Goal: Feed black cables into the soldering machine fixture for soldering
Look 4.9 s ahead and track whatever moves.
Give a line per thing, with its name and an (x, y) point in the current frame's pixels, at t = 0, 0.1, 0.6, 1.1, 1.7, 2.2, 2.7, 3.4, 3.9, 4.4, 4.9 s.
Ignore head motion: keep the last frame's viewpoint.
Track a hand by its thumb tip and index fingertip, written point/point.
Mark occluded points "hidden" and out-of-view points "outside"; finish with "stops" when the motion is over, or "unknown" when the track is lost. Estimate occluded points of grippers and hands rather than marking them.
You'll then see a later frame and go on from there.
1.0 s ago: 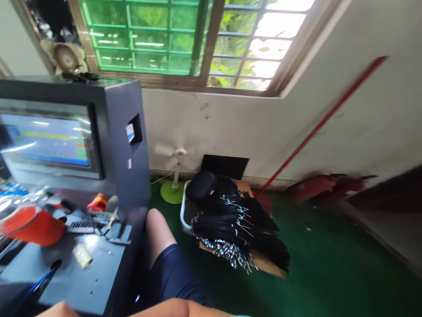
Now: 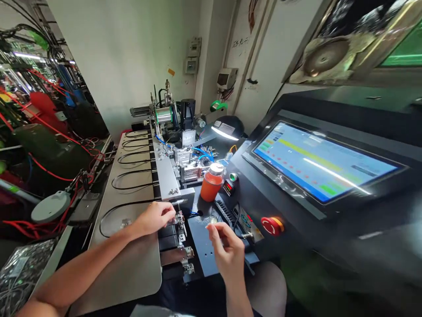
black cable: (101, 225) (104, 224) (107, 222) (107, 221) (111, 216) (112, 215) (112, 215) (111, 216) (108, 217) stops
left hand: (175, 214)/(172, 223) (177, 218)/(174, 228) (177, 216)/(175, 226) (177, 217)/(176, 227) (177, 218)/(175, 227) (178, 217)/(175, 226) (179, 217)/(175, 226) (178, 218)/(175, 226) (177, 219)/(176, 223) (177, 221)/(182, 221) (170, 222)/(168, 225)
right hand: (209, 225)/(207, 236) (210, 224)/(208, 237) (208, 230)/(206, 243) (195, 222)/(190, 226) (189, 226)/(180, 216) (191, 226)/(181, 216) (192, 226)/(184, 218) (194, 220)/(189, 227) (185, 211)/(189, 224) (188, 211)/(191, 225) (197, 219)/(188, 211)

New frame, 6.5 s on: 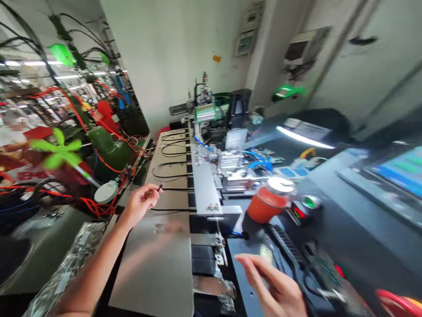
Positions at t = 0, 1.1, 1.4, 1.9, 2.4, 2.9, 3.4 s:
black cable: (135, 220) (167, 255) (144, 211) (136, 223) stops
left hand: (158, 192)/(159, 193) (239, 253)/(232, 262) (178, 203)/(170, 208) (216, 234)/(214, 243) (215, 234)/(213, 243) (213, 234)/(212, 239) (216, 242)/(221, 240)
right hand: (242, 266)/(235, 265) (241, 254)/(238, 263) (263, 258)/(257, 270) (264, 257)/(259, 275) (249, 251)/(245, 265) (225, 230)/(229, 247) (226, 231)/(230, 248)

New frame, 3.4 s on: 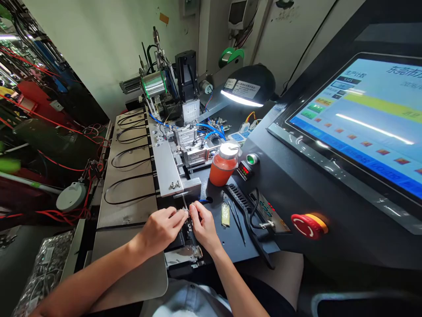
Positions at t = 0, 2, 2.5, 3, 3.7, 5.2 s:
black cable: (97, 229) hidden (106, 218) (112, 223) (106, 219) (105, 221)
right hand: (191, 205)/(195, 218) (207, 222)/(203, 232) (195, 223)/(193, 228) (201, 225)/(197, 236) (208, 215)/(206, 225) (190, 205)/(195, 219)

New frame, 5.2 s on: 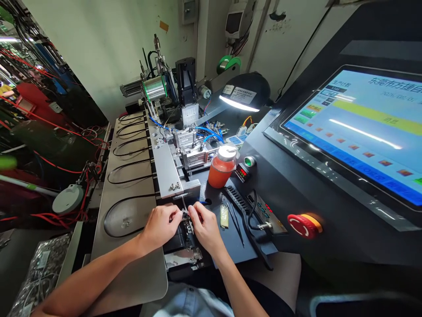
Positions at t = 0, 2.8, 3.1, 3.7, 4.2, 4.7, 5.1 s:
black cable: (104, 223) (105, 198) stops
black cable: hidden (78, 237) (89, 242) (95, 228) (92, 222) (90, 227) (84, 231)
left hand: (179, 212)/(179, 222) (84, 213)/(88, 215) (105, 196)/(108, 197) (189, 219)/(188, 229) (187, 229)/(186, 235) (188, 219)/(184, 226) (183, 213)/(181, 222)

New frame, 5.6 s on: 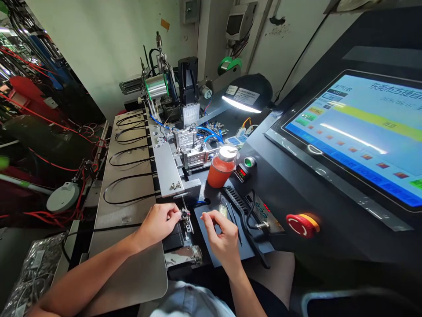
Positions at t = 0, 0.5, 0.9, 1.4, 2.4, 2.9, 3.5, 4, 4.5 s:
black cable: (82, 232) (82, 230) (86, 219) (84, 221) (97, 208) (97, 208) (93, 213) (97, 216) (108, 221)
left hand: (180, 212)/(180, 220) (179, 213)/(181, 220) (180, 217)/(187, 215) (172, 215)/(174, 216) unknown
right hand: (204, 214)/(202, 225) (189, 204)/(194, 217) (190, 205)/(194, 218) (197, 212)/(189, 212) unknown

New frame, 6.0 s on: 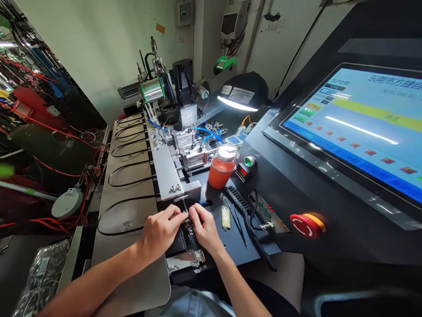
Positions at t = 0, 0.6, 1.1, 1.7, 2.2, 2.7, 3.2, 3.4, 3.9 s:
black cable: (98, 225) (98, 218) (102, 223) (104, 203) stops
black cable: hidden hidden hidden hidden hidden (79, 246) (101, 256) (96, 255) (90, 264)
left hand: (181, 216)/(186, 216) (183, 221)/(187, 219) (169, 220)/(172, 220) (79, 189)/(87, 186) (98, 232)/(95, 237) (94, 198)/(96, 199) (190, 222)/(192, 225) (193, 226)/(192, 232) (190, 223)/(188, 233)
right hand: (190, 207)/(194, 221) (191, 207)/(196, 220) (200, 218)/(190, 214) unknown

